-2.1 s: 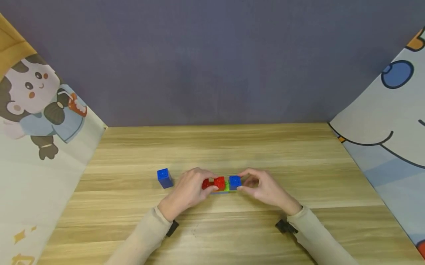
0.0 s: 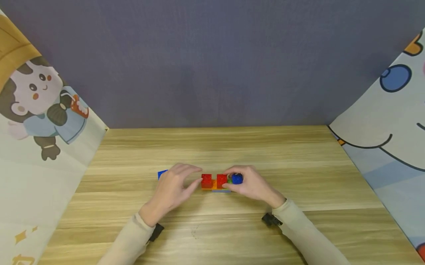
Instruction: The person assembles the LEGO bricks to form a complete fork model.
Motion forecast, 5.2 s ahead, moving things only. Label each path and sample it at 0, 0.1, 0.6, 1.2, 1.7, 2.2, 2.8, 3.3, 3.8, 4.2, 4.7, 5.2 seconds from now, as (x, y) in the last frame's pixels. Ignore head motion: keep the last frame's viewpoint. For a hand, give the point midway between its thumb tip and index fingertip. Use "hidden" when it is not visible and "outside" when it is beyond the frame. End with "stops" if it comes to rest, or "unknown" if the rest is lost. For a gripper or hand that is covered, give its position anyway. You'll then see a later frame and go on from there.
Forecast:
multicolored LEGO fork head with red and blue prongs: (222, 183) (223, 182) (230, 174) (237, 169) stops
tall blue LEGO brick stack: (164, 179) (164, 179) (164, 179) (164, 179) (164, 179) (164, 179) (166, 180) (172, 180) (194, 179) (210, 179) (220, 181) (220, 182)
left hand: (203, 177) (200, 176) (188, 169) (174, 169) (164, 170) (161, 172) (164, 178) (172, 178) (194, 178) (212, 178) (222, 181) (222, 180)
right hand: (224, 183) (225, 181) (233, 173) (240, 167) stops

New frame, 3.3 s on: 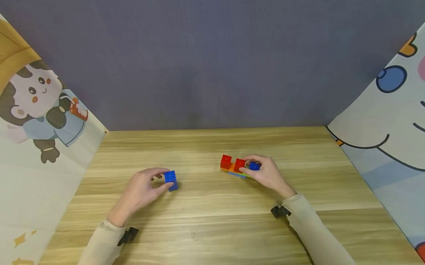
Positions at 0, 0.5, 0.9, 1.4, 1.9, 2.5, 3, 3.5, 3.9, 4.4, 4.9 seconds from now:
multicolored LEGO fork head with red and blue prongs: (239, 168) (239, 168) (238, 169) (238, 169) (238, 170) (238, 169) (238, 168) (240, 165) (238, 163) (232, 164) (226, 168)
tall blue LEGO brick stack: (171, 181) (193, 181) (209, 180) (219, 182) stops
left hand: (171, 179) (194, 180) (211, 180) (221, 182) (221, 181) (220, 181) (218, 182) (219, 180) (218, 180) (215, 174) (215, 173)
right hand: (243, 166) (243, 166) (242, 167) (242, 168) (242, 168) (242, 168) (242, 166) (244, 164) (242, 162) (236, 162) (229, 165)

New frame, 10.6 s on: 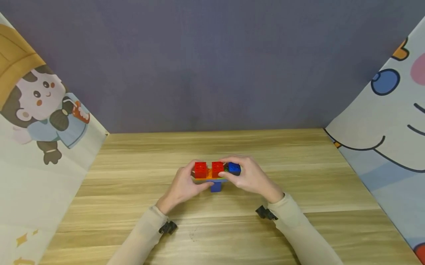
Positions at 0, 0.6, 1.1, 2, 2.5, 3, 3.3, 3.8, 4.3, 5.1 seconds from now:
left hand: (211, 176) (211, 173) (213, 175) (210, 169) (211, 169) (215, 171) (216, 172) (216, 172) (217, 171) (212, 165)

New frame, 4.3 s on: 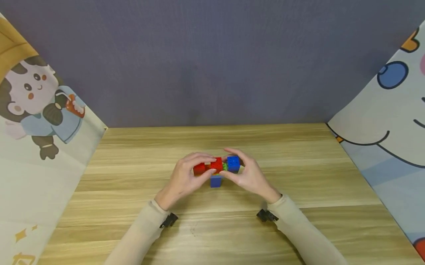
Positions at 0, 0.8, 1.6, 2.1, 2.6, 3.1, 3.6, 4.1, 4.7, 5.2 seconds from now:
multicolored LEGO fork head with red and blue prongs: (216, 167) (213, 164) (208, 158) (211, 157) (213, 157) (214, 157) (213, 158) (214, 160) stops
left hand: (217, 168) (212, 162) (206, 153) (209, 151) (212, 151) (213, 150) (213, 150) (215, 152) (214, 154) (213, 156)
right hand: (223, 162) (222, 168) (220, 178) (220, 180) stops

